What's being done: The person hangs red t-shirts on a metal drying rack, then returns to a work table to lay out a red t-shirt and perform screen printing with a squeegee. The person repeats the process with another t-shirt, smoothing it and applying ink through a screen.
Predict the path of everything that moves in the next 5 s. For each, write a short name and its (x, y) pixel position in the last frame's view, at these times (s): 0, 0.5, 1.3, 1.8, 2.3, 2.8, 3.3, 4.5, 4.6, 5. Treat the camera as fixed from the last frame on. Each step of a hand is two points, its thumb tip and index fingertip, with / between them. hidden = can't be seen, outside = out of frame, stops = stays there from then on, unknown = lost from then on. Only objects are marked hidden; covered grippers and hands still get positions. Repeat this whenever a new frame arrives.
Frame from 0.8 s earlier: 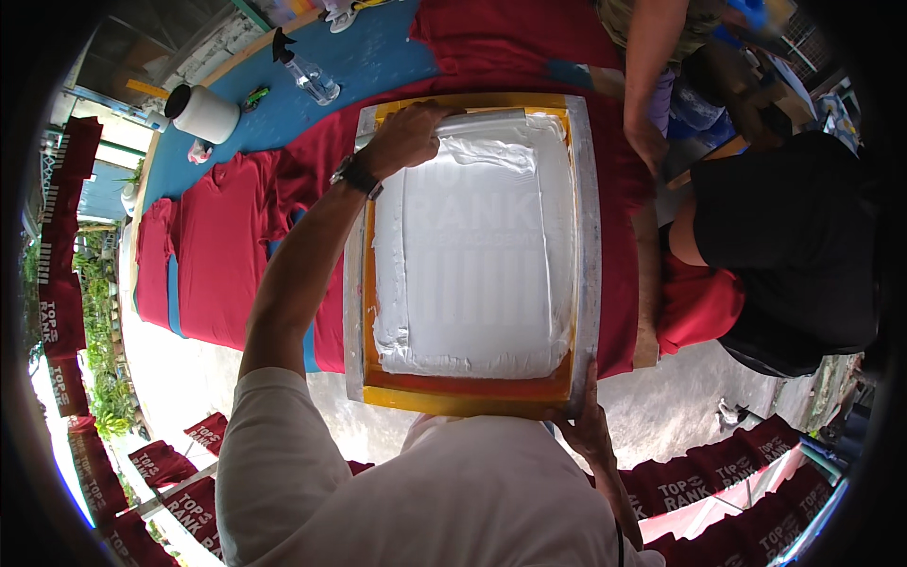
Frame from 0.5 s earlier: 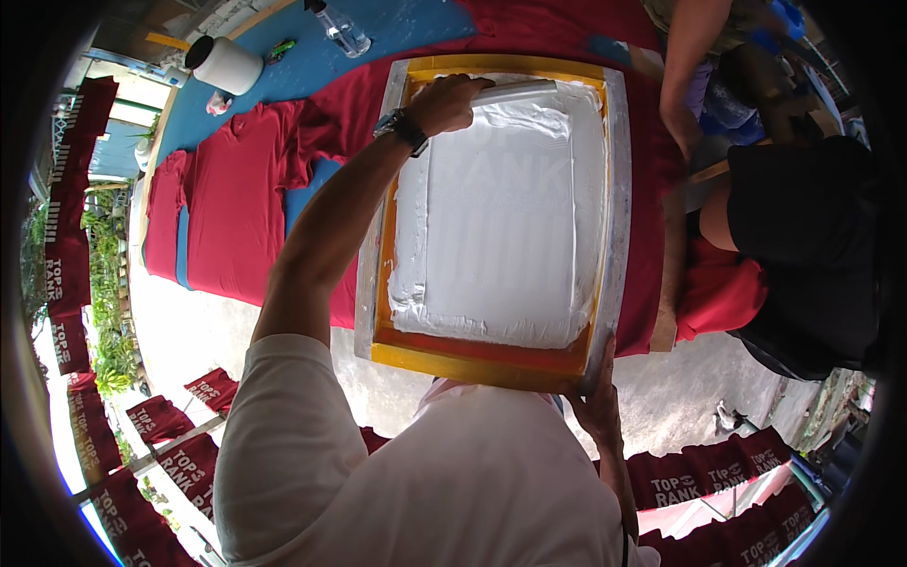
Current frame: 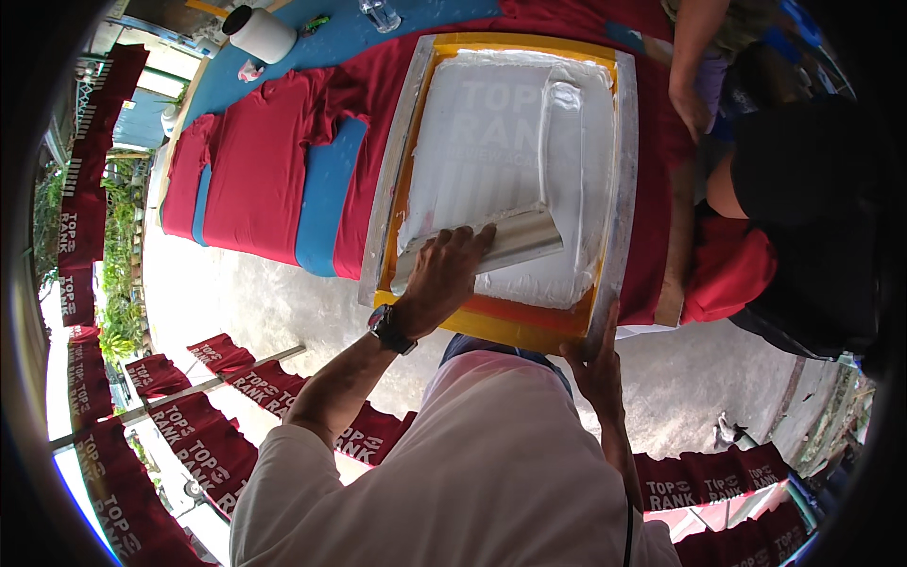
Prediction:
metal squeegee: (479, 248) (491, 107) (526, 123) (465, 261) (468, 280) (484, 249) (510, 89) (482, 278) stops
left hand: (465, 256)/(488, 222) (482, 117)/(510, 90) (511, 124)/(551, 118) (452, 263)/(494, 249) (446, 286)/(490, 262) (472, 258)/(505, 235) (500, 92)/(529, 79) (470, 283)/(504, 260) stops

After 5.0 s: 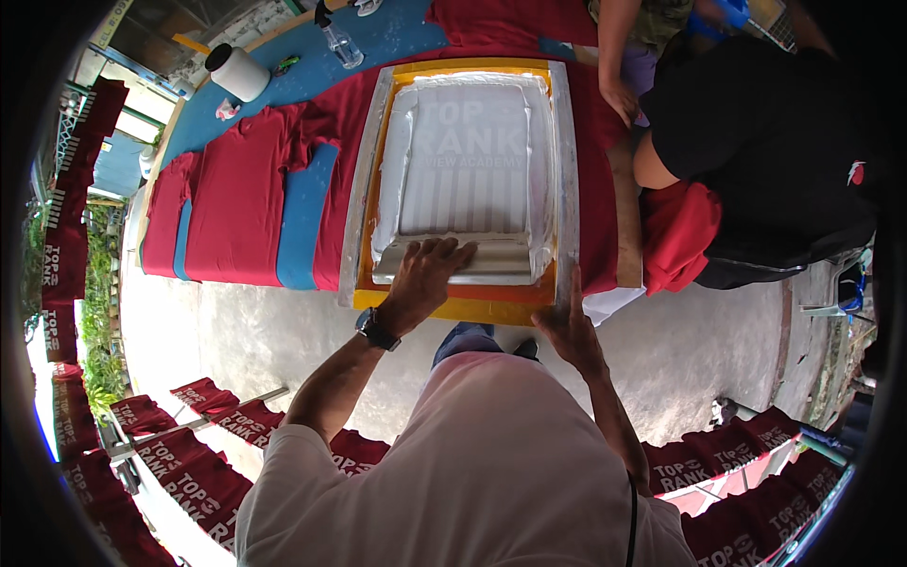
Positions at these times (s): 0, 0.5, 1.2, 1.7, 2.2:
metal squeegee: (452, 259) (442, 274) (457, 143) (455, 78) (457, 125)
left hand: (443, 269)/(471, 245) (427, 282)/(462, 253) (448, 151)/(475, 129) (441, 84)/(470, 67) (449, 132)/(476, 117)

